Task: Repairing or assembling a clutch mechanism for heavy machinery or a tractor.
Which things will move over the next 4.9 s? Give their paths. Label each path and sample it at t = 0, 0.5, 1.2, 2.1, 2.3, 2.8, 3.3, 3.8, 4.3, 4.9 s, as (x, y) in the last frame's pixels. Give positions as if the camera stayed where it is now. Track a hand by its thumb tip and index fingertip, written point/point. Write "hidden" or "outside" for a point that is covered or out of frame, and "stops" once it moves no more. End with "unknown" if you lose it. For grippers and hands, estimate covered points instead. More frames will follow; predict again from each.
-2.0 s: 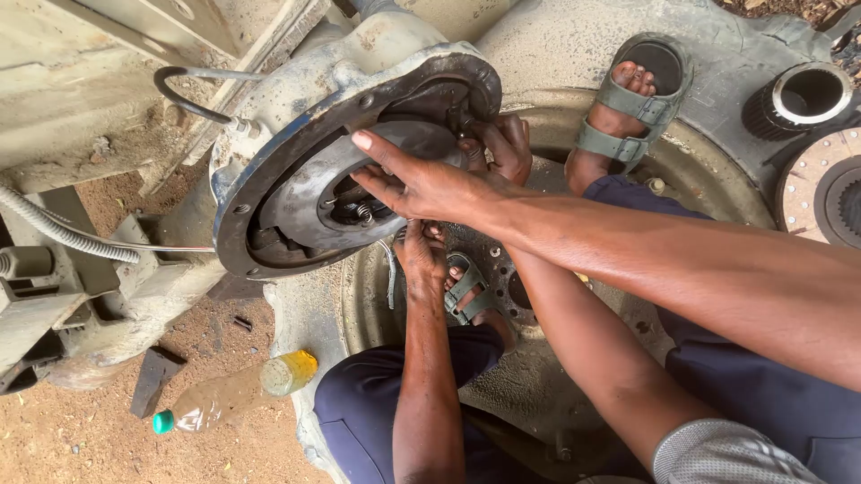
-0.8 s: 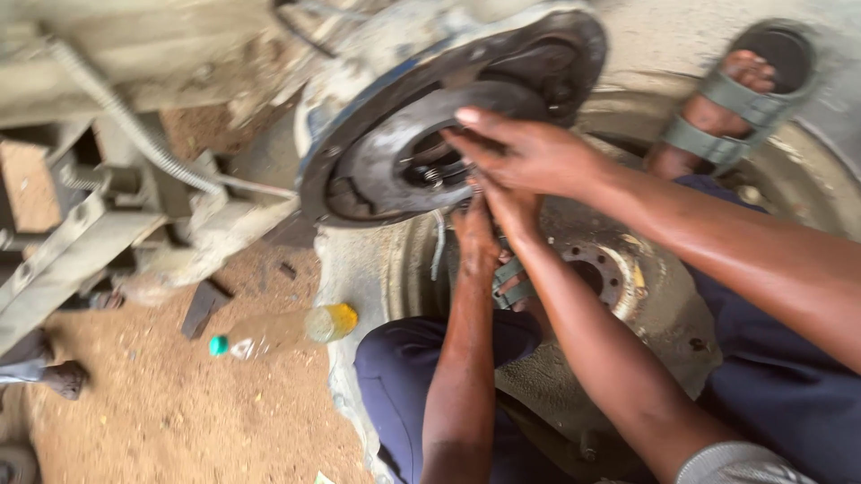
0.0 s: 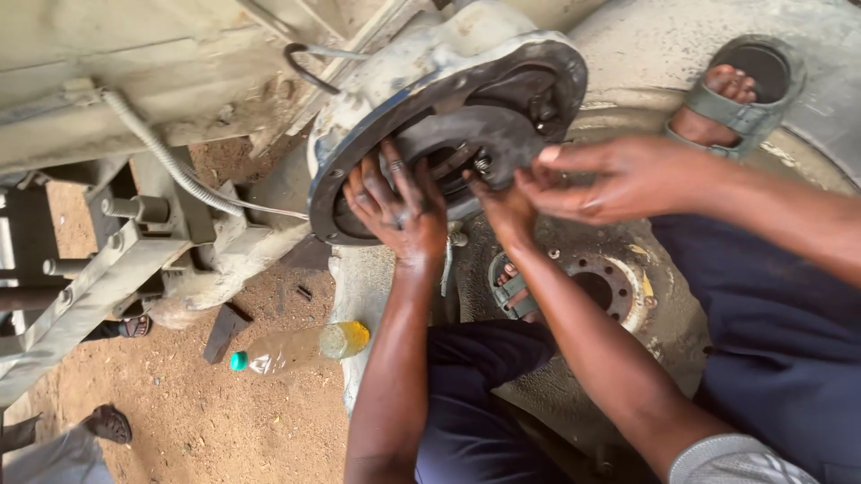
dark metal ring-shaped pressure plate with springs: (451, 164) (451, 168) (460, 166) (458, 171) (460, 169) (456, 156) (452, 147) (469, 131) (507, 134) (507, 160)
left hand: (420, 160)/(384, 139) (416, 164)/(370, 137) (423, 165)/(384, 133) (428, 170)/(392, 144) (426, 170)/(389, 142) (426, 153)/(376, 135) (426, 142)/(378, 123) (441, 133)/(396, 108) (497, 164)/(497, 129) (477, 171)/(456, 142)
right hand: (507, 171)/(502, 153) (475, 181)/(489, 182) (482, 176)/(512, 160) (482, 179)/(520, 163) (486, 180)/(513, 164) (470, 166)/(522, 141) (475, 164)/(511, 137) (486, 149)/(522, 122) (509, 161)/(523, 153) (510, 180)/(515, 173)

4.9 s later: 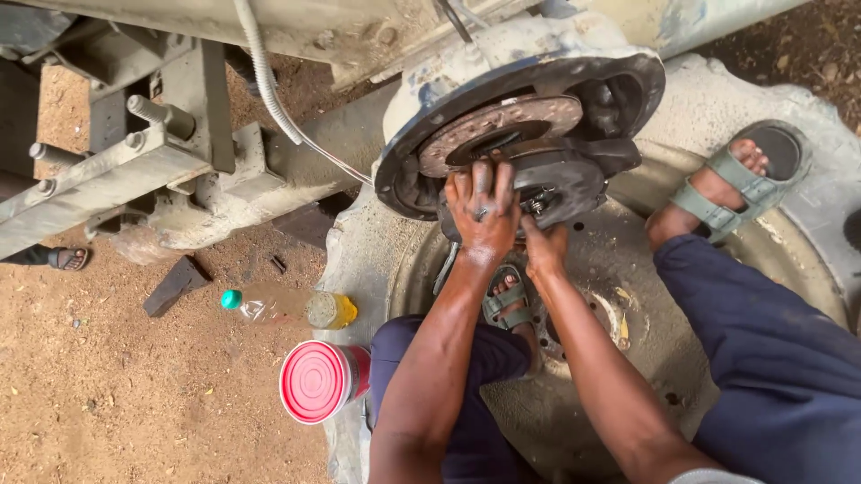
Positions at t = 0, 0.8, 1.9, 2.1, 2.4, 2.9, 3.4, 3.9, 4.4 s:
dark metal ring-shaped pressure plate with springs: (533, 192) (550, 188) (563, 242) (532, 246) (519, 250) (508, 228) (505, 213) (513, 200) (518, 198)
left hand: (511, 192)/(504, 159) (538, 184)/(547, 162) (520, 248)/(523, 198) (498, 244)/(497, 206) (504, 250)/(491, 203) (491, 218)/(473, 183) (480, 214)/(454, 169) (486, 200)/(464, 172) (490, 186)/(467, 164)
right hand: (524, 213)/(528, 209) (592, 192)/(585, 172) (590, 252)/(585, 250) (596, 240)/(577, 229) (586, 234)/(588, 229) (580, 183)/(570, 183) (587, 153)/(576, 158) (583, 155)/(578, 151) (585, 158)/(588, 130)

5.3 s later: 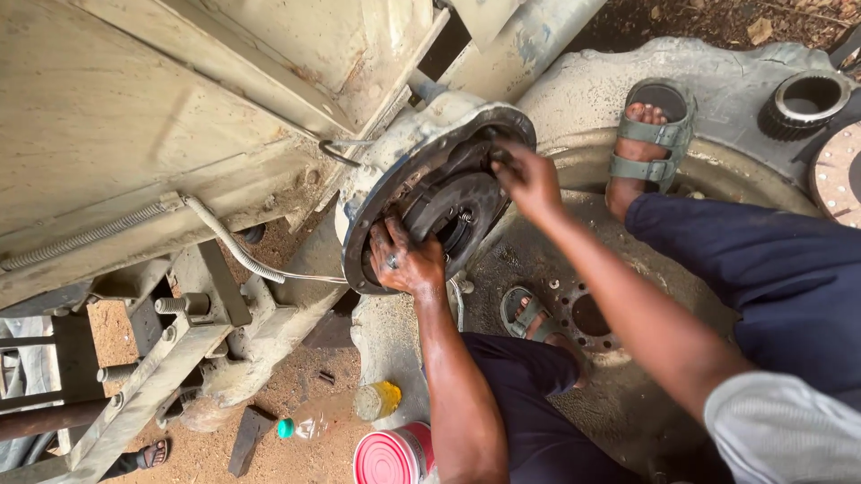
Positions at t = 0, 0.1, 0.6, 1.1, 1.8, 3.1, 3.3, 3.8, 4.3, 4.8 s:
left hand: (416, 228)/(389, 216) (411, 226)/(388, 212) (409, 225)/(383, 206) (407, 223)/(385, 206) (410, 230)/(388, 206) (430, 257)/(391, 243) (428, 253)/(393, 249) (417, 252)/(389, 241) (396, 227)/(384, 213) (409, 234)/(382, 209)
right hand: (503, 164)/(503, 144) (490, 156)/(491, 128) (481, 162)/(485, 136) (492, 167)/(493, 161) (492, 165)/(493, 148) (482, 160)/(486, 139) (480, 152)/(482, 129) (484, 141)/(485, 134) (525, 168)/(524, 166) (474, 163)/(484, 165)

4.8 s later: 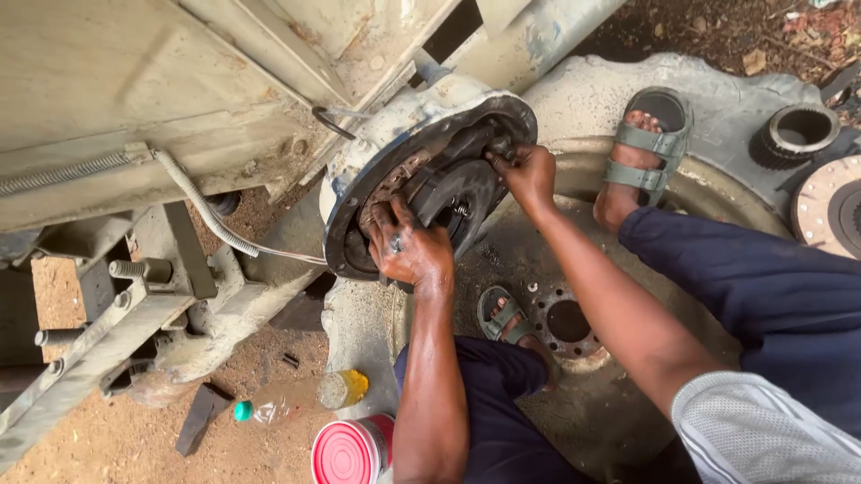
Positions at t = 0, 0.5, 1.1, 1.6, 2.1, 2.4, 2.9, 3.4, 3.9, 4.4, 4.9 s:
dark metal ring-shaped pressure plate with springs: (452, 210) (451, 210) (449, 207) (461, 200) (459, 202) (457, 200) (461, 208) (465, 183) (428, 207) (405, 207) (399, 210)
left hand: (417, 225)/(392, 196) (419, 227)/(394, 198) (416, 222)/(392, 194) (433, 212)/(403, 181) (427, 215)/(401, 177) (423, 212)/(408, 186) (410, 282)/(417, 278) (436, 240)/(459, 231) (418, 252)/(443, 237) (401, 245)/(432, 243) (399, 243)/(430, 245)
right hand: (489, 158)/(498, 161) (495, 152)/(497, 141) (505, 205)/(506, 201) (465, 240)/(464, 253) (464, 238)/(467, 248) (462, 236)/(466, 246) (469, 228)/(473, 242) (467, 213)/(471, 227) (410, 218)/(376, 198) (378, 175)/(393, 185) (373, 180)/(381, 191)

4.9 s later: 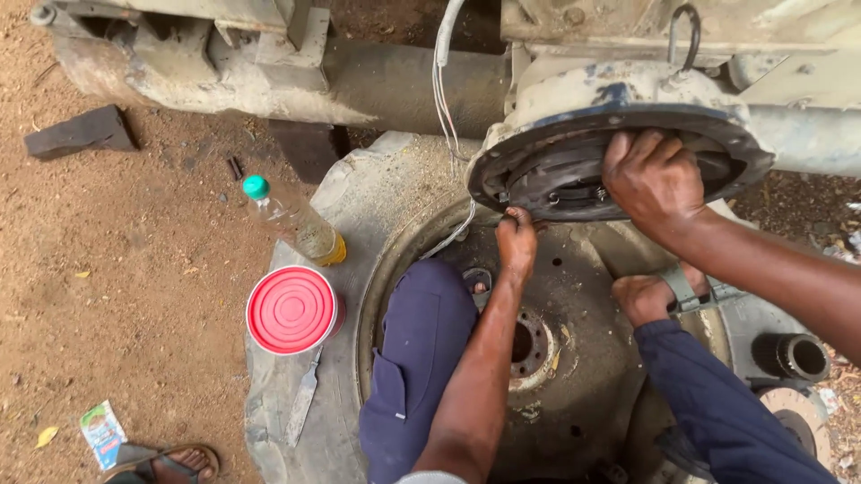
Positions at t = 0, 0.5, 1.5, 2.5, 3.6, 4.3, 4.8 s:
dark metal ring-shaped pressure plate with springs: (581, 181) (575, 175) (562, 189) (564, 186) (557, 190) (583, 167) (580, 169)
left hand: (515, 201)/(529, 224) (511, 198)/(531, 214) (496, 209)/(518, 228) (494, 204)/(509, 217) (493, 209)/(509, 217) (512, 197)/(541, 200) (519, 204)/(553, 204)
right hand: (644, 146)/(647, 161) (634, 141)/(642, 158) (623, 229)/(633, 223) (657, 229)/(682, 198) (662, 213)/(684, 188) (581, 172)/(593, 113) (589, 171)/(606, 110)

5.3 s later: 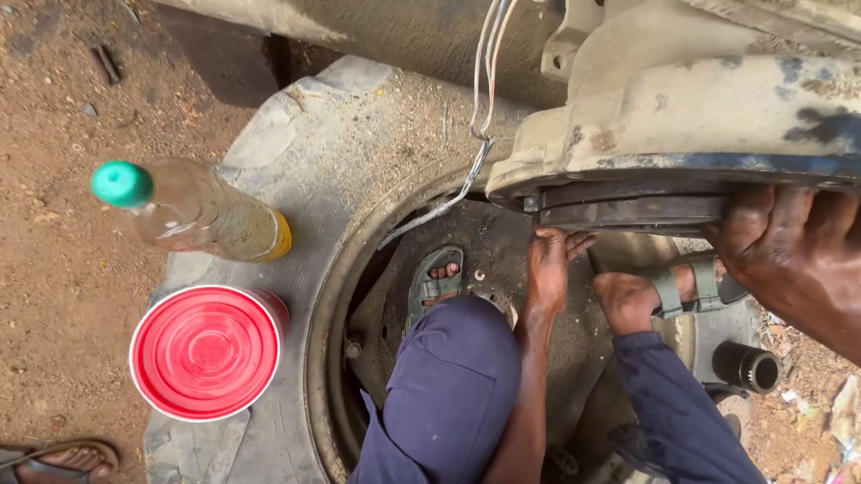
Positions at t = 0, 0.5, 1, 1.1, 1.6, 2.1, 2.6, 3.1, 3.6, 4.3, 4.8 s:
dark metal ring-shaped pressure plate with springs: (646, 211) (637, 215) (637, 231) (639, 230) (633, 243) (650, 142) (634, 146) (613, 200) (634, 180) (631, 196) (633, 216)
left hand: (543, 222)/(583, 223) (539, 217)/(571, 222) (538, 223)/(566, 225) (537, 224)/(567, 226) (535, 234)/(562, 240) (543, 151)/(548, 147) (547, 151)/(570, 161) (527, 246)/(528, 211) (531, 246)/(529, 193) (519, 228)/(534, 195) (535, 203)/(540, 196)
right hand: (621, 279)/(620, 283) (728, 226)/(754, 255) (727, 209)/(765, 236) (717, 217)/(766, 251) (699, 234)/(762, 228) (715, 142)/(756, 117) (716, 123)/(736, 124) (683, 181)/(718, 168) (693, 185)/(699, 146) (684, 203)/(711, 158) (673, 223)/(718, 180)

